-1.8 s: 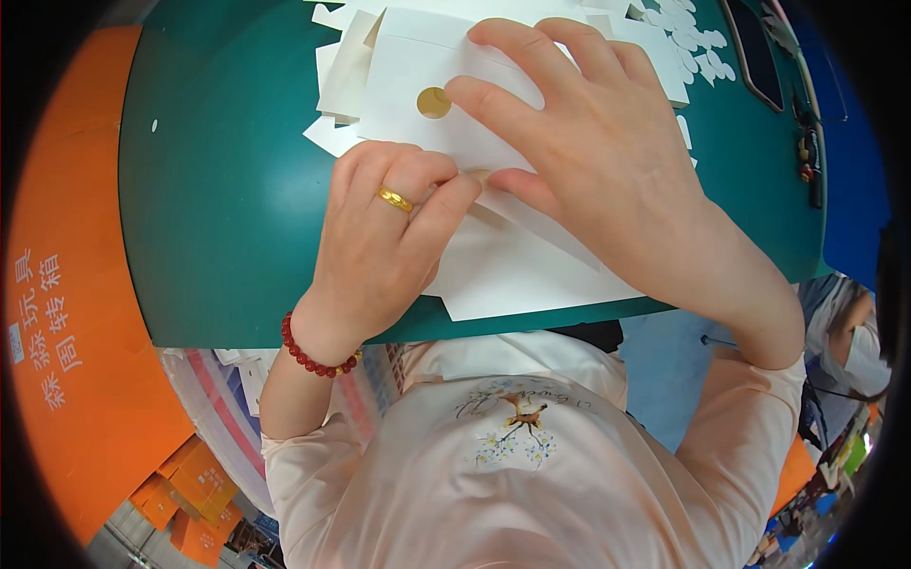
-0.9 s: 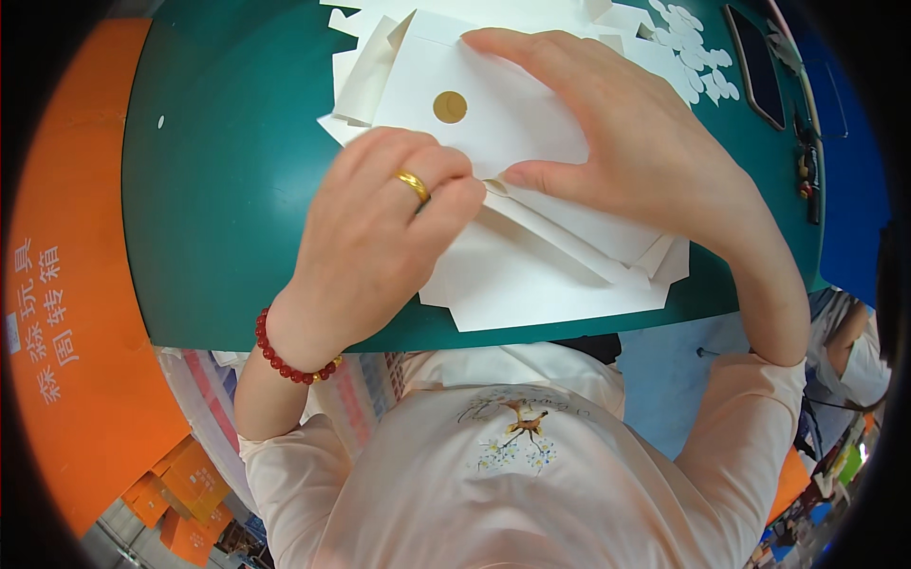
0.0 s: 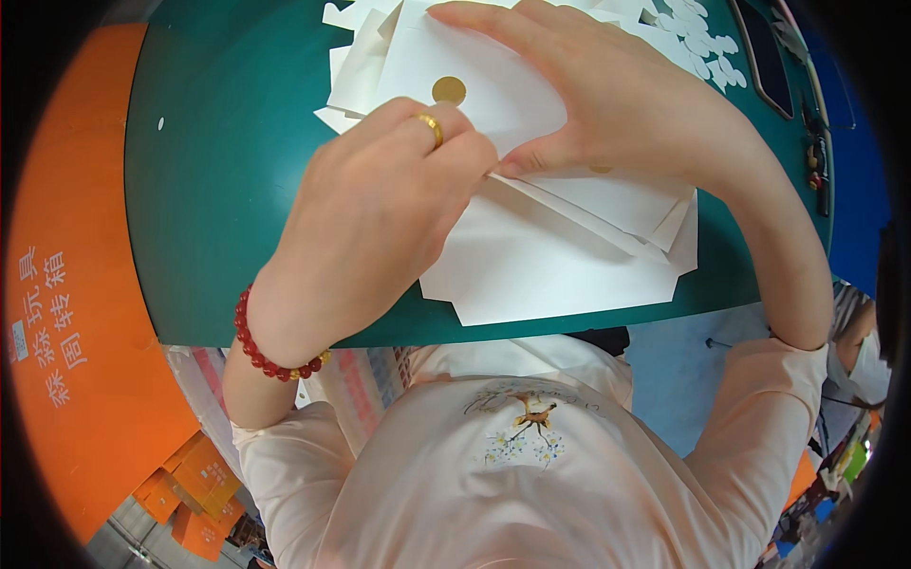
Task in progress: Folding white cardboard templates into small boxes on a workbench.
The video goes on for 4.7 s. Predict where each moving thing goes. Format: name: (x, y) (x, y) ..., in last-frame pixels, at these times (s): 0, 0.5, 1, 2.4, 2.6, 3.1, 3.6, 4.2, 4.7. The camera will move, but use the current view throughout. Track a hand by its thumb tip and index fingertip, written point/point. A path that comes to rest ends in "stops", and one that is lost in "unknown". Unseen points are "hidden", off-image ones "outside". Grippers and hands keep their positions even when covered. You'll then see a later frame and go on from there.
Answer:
partly folded white cardboard box with round holes: (520, 114) (511, 104) (487, 103) (563, 122) (558, 119) (559, 168) (539, 116) (566, 113) (568, 115)
left hand: (453, 181)/(468, 166) (433, 182)/(463, 157) (420, 176)/(447, 154) (491, 162)/(499, 148) (474, 176)/(483, 150) (443, 127)/(423, 119) (422, 166)/(438, 103) (452, 236)/(396, 226) (446, 201)/(423, 188)
right hand: (492, 162)/(461, 25) (506, 139)/outside (469, 112)/(407, 2) (609, 79)/(586, 48) (621, 95)/(603, 69) (606, 58)/(575, 51) (571, 127)/(515, 98) (532, 256)/(547, 253) (543, 253)/(546, 237)

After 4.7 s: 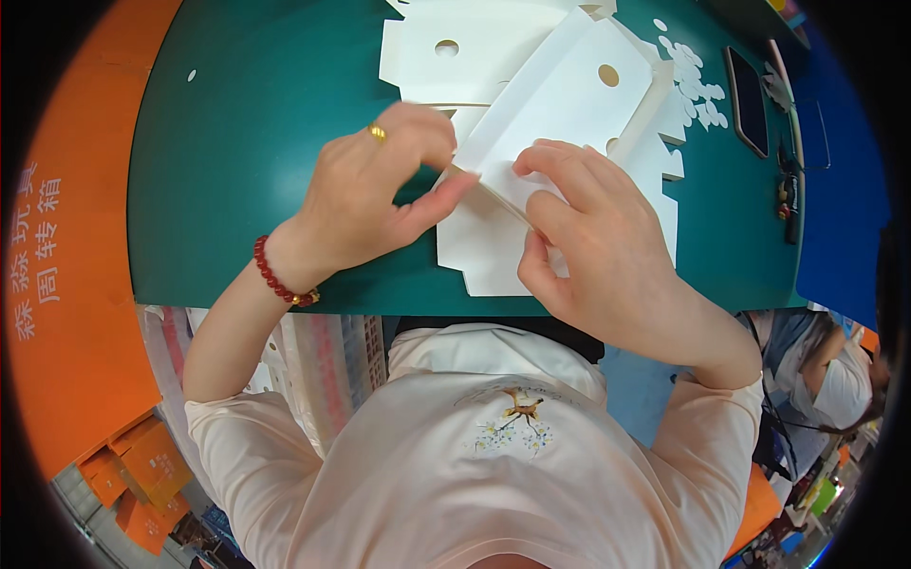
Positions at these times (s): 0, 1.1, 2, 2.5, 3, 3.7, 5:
partly folded white cardboard box with round holes: (572, 121) (532, 166) (525, 177) (526, 179) (538, 148) (539, 136) (541, 140)
left hand: (458, 182)/(444, 163) (510, 70)/(476, 42) (492, 62)/(473, 49) (496, 64)/(501, 52) (508, 39)/(509, 24) (537, 328)/(520, 250) (525, 238)/(567, 236)
right hand: (537, 238)/(544, 219) (518, 82)/(523, 48) (519, 107)/(530, 68) (585, 67)/(583, 67) (574, 32)/(566, 29) (614, 273)/(618, 258) (597, 261)/(599, 259)

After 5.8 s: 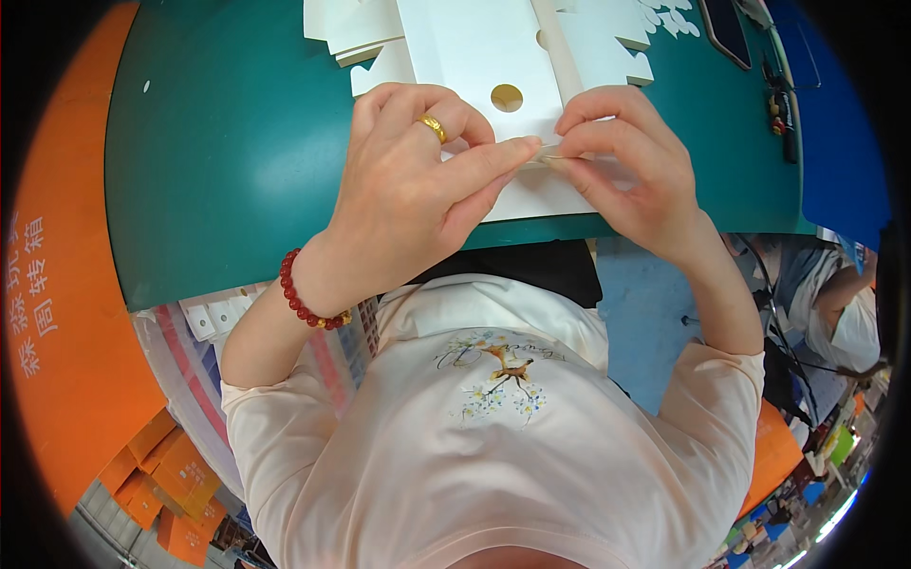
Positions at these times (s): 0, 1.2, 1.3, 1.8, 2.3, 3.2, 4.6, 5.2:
partly folded white cardboard box with round holes: (484, 57) (472, 59) (468, 58) (459, 61) (464, 59) (458, 58) stops
left hand: (488, 166)/(530, 153) (449, 188)/(459, 180) (456, 189)/(458, 185) (448, 185)/(442, 180) (449, 176)/(454, 175) (440, 174)/(433, 169) (429, 168)/(435, 161) (423, 171)/(421, 164)
right hand: (563, 165)/(568, 153) (518, 171)/(513, 152) (511, 169)/(511, 154) (509, 168)/(511, 164) (505, 169)/(500, 154) (494, 162)/(496, 150) (497, 157)/(489, 144) (486, 162)/(487, 150)

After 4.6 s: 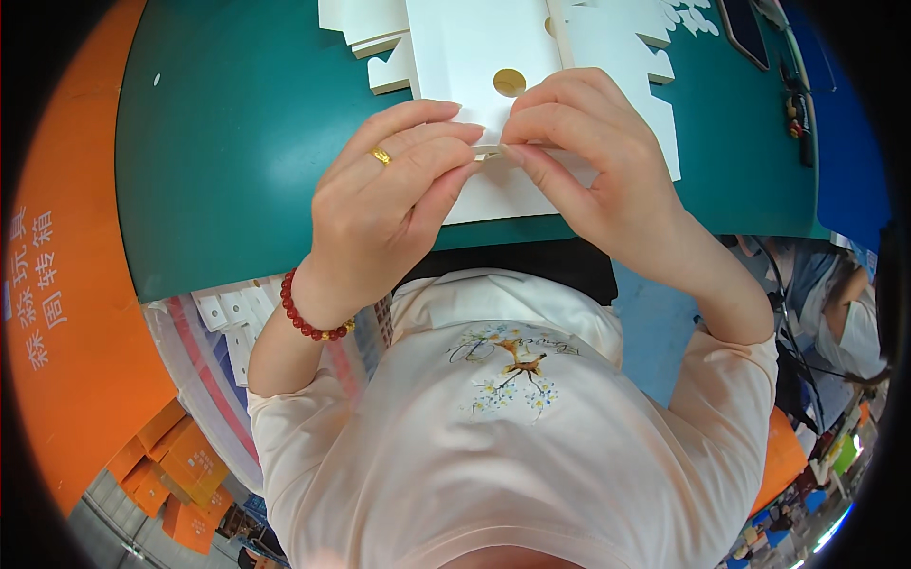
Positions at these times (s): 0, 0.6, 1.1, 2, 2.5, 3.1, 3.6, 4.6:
partly folded white cardboard box with round holes: (485, 48) (483, 48) (483, 52) (470, 50) (467, 49) (467, 50) (461, 50) (463, 41)
left hand: (456, 161)/(463, 154) (449, 163)/(449, 157) (438, 163)/(447, 157) (435, 157)/(442, 150) (446, 154)/(446, 147) (449, 149)/(453, 145) (453, 152)/(457, 142) (459, 152)/(447, 125)
right hand: (524, 152)/(517, 138) (513, 156)/(514, 144) (503, 152)/(511, 142) (489, 148)/(493, 132) (513, 143)/(508, 129) (511, 149)/(503, 134) (504, 140)/(494, 129) (514, 137)/(501, 123)

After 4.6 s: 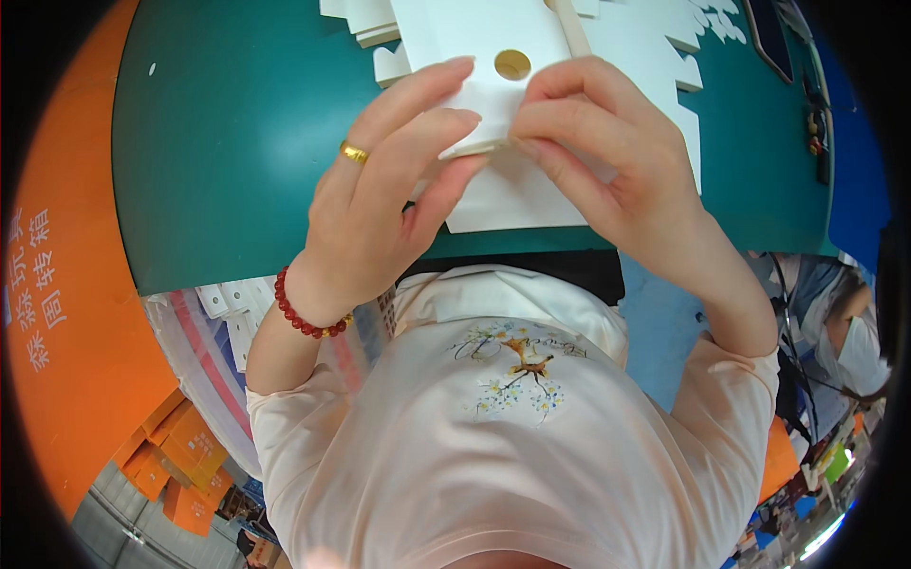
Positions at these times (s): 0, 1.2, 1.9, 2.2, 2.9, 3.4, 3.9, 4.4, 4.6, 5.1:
partly folded white cardboard box with round holes: (487, 38) (509, 55) (502, 56) (497, 58) (485, 46) (487, 29) (522, 78) (534, 73) (557, 79) (556, 33)
left hand: (477, 159)/(466, 133) (429, 208)/(433, 177) (437, 185)/(444, 173) (438, 166)/(445, 150) (434, 157)/(460, 135) (454, 150)/(454, 137) (351, 103)/(382, 50) (450, 194)/(475, 175) (446, 155)/(459, 141) (528, 218)/(518, 211)
right hand: (536, 147)/(524, 132) (537, 190)/(509, 171) (541, 172)/(512, 154) (541, 151)/(513, 136) (536, 154)/(516, 138) (569, 142)/(558, 130) (725, 52)/(706, 24) (659, 59)/(640, 26) (623, 133)/(620, 103) (643, 166)/(615, 147)

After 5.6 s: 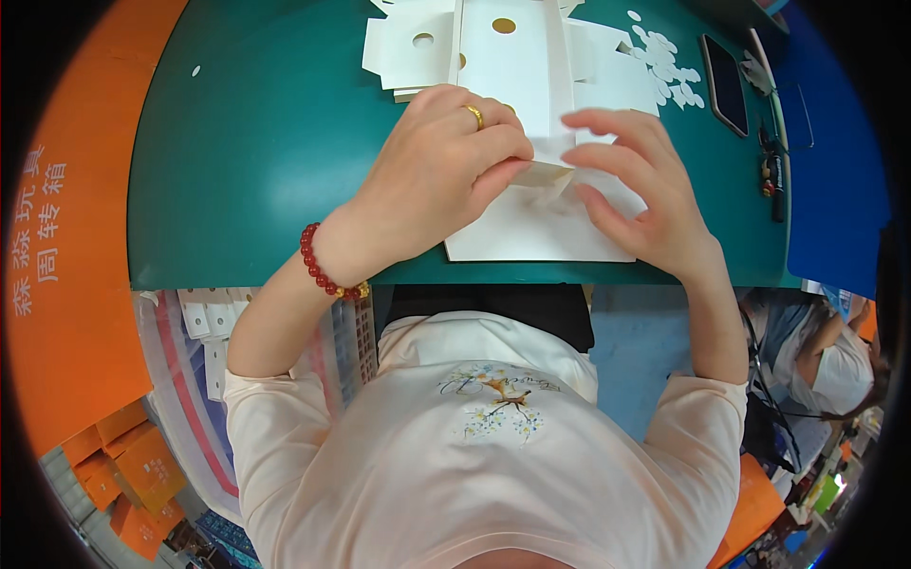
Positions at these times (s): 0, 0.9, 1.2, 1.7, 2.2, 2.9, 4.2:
left hand: (506, 165)/(517, 156) (508, 169)/(515, 163) (507, 162)/(520, 154) (509, 157)/(523, 155) (435, 179)/(454, 164) (442, 164)/(450, 156) (452, 157)/(460, 150)
right hand: (594, 174)/(573, 152) (571, 184)/(579, 177) (563, 172)/(566, 161) (547, 170)/(552, 153) (534, 167)/(530, 153) (503, 152)/(505, 142) (504, 152)/(497, 142)

